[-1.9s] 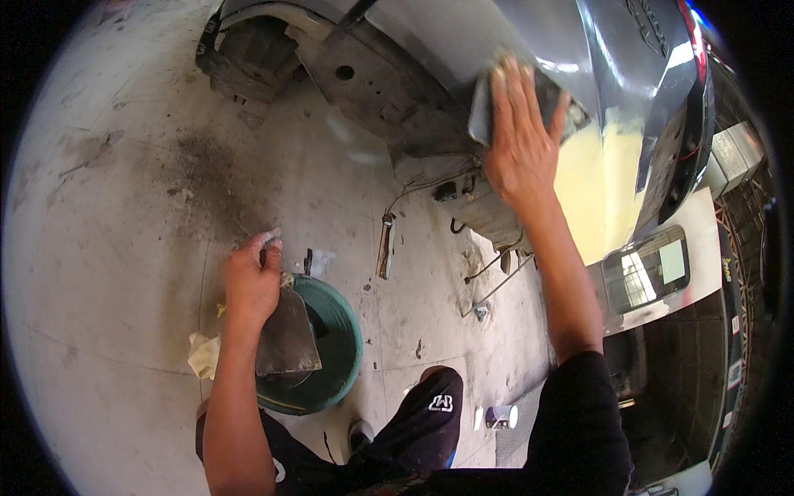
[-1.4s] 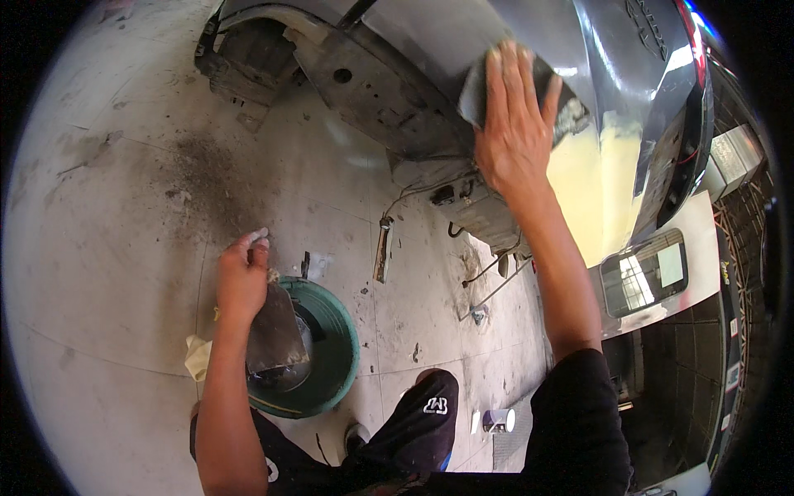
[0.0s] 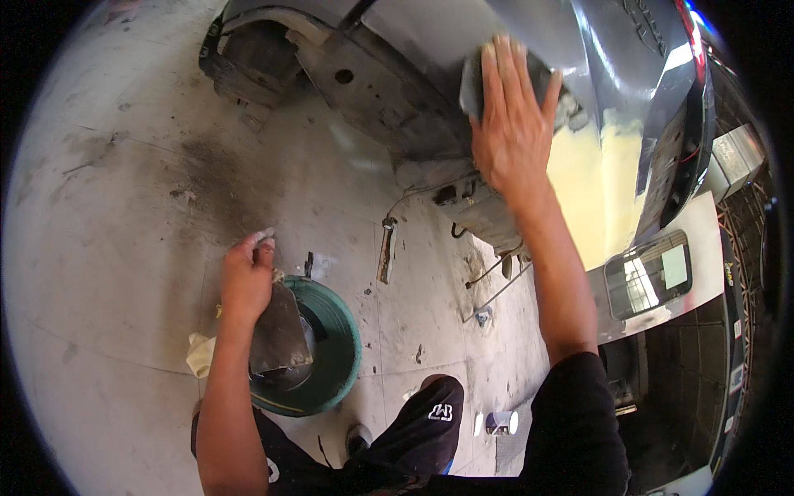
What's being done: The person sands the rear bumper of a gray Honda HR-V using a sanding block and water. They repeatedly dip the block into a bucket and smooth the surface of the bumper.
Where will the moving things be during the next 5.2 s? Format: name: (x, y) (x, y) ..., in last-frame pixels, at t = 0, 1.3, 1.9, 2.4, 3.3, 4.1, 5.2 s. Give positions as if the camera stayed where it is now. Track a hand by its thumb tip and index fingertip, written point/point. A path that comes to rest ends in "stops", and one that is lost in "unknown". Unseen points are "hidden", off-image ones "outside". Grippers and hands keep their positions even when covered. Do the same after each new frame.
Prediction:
dark flat sanding sheet: (521, 92) (478, 112) (515, 107) (501, 90) (464, 338) (257, 334) (487, 279)
wide metal putty scraper: (279, 330) (282, 339) (284, 343) (258, 334) hidden hidden (383, 366)
left hand: (272, 243)/(269, 231) (271, 246)/(269, 235) (272, 251)/(272, 239) (263, 251)/(265, 243) (313, 337)/(305, 326) (453, 445)/(430, 435) (392, 346)/(383, 339)
right hand: (480, 111)/(488, 45) (451, 119)/(443, 71) (487, 115)/(485, 64) (460, 94)/(472, 47) (466, 353)/(462, 332) (265, 376)/(259, 370) (489, 282)/(492, 270)

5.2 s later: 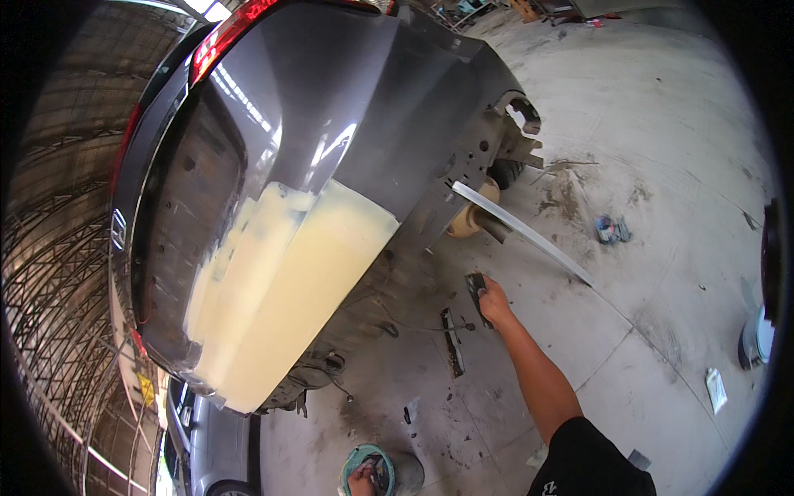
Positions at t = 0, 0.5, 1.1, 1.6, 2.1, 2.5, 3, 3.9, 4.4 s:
dark flat sanding sheet: (478, 295) (475, 309) (550, 181) (572, 243) (550, 220) (562, 211) (551, 207) (534, 223) (515, 241)
wide metal putty scraper: (376, 479) (365, 483) (420, 467) (427, 470) (435, 485) (435, 492) (432, 494) (437, 489) outside
left hand: (368, 467)/(371, 464) (355, 472)/(359, 467) (428, 444)/(433, 442) (441, 438)/(445, 439) (437, 455)/(436, 457) (442, 452)/(439, 455) (439, 453)/(437, 456) (444, 448)/(445, 448) (441, 458)/(444, 456)
right hand: (483, 294)/(475, 274) (481, 310)/(473, 296) (549, 196)/(547, 164) (573, 240)/(578, 225) (555, 216)/(554, 211) (569, 206)/(566, 204) (556, 202)/(554, 199) (540, 217)/(537, 211) (517, 235)/(517, 228)

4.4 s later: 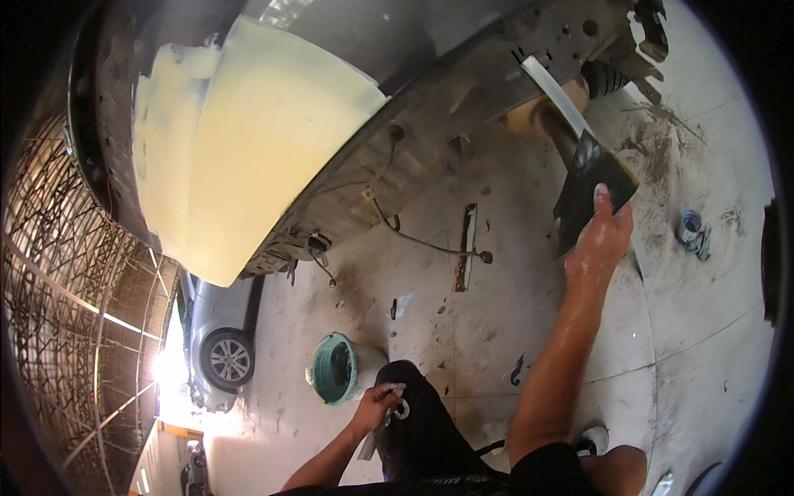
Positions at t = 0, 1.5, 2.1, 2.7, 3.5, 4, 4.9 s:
dark flat sanding sheet: (593, 188) (579, 185) (595, 184) (617, 177) (602, 168) (539, 178) (522, 173)
left hand: (398, 394)/(404, 389) (394, 384)/(399, 371) (388, 382)/(394, 372) (381, 387)/(385, 378) (402, 384)/(401, 379) (386, 386)/(388, 381) (360, 413)/(362, 409)
right hand: (600, 183)/(604, 171) (585, 183)/(585, 166) (600, 181)/(603, 164) (622, 178)/(623, 163) (605, 167)/(605, 138) (545, 196)/(538, 161) (530, 193)/(523, 162)

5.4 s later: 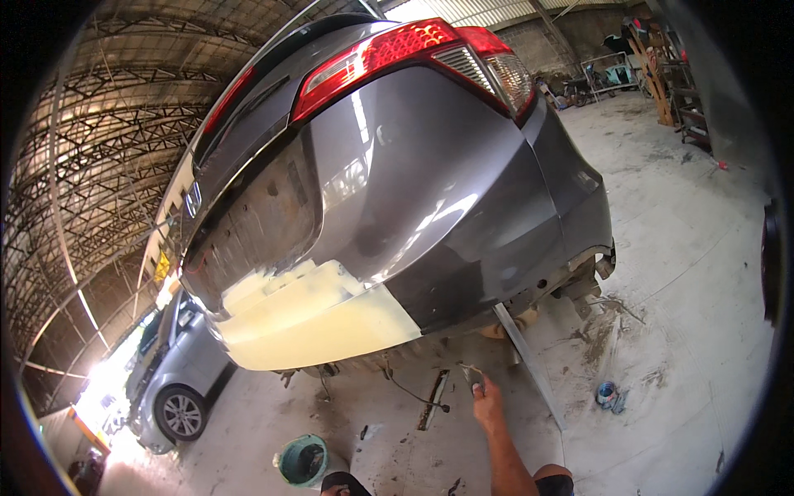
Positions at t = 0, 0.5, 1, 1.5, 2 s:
dark flat sanding sheet: (473, 377) (465, 379) (460, 379) (455, 377) (465, 381)
left hand: (343, 492)/(343, 488) (343, 489)/(345, 485) (329, 491)/(330, 490) outside outside
right hand: (475, 385)/(477, 370) (468, 387)/(471, 373) (460, 385)/(464, 373) (456, 384)/(458, 375) (467, 385)/(470, 376)

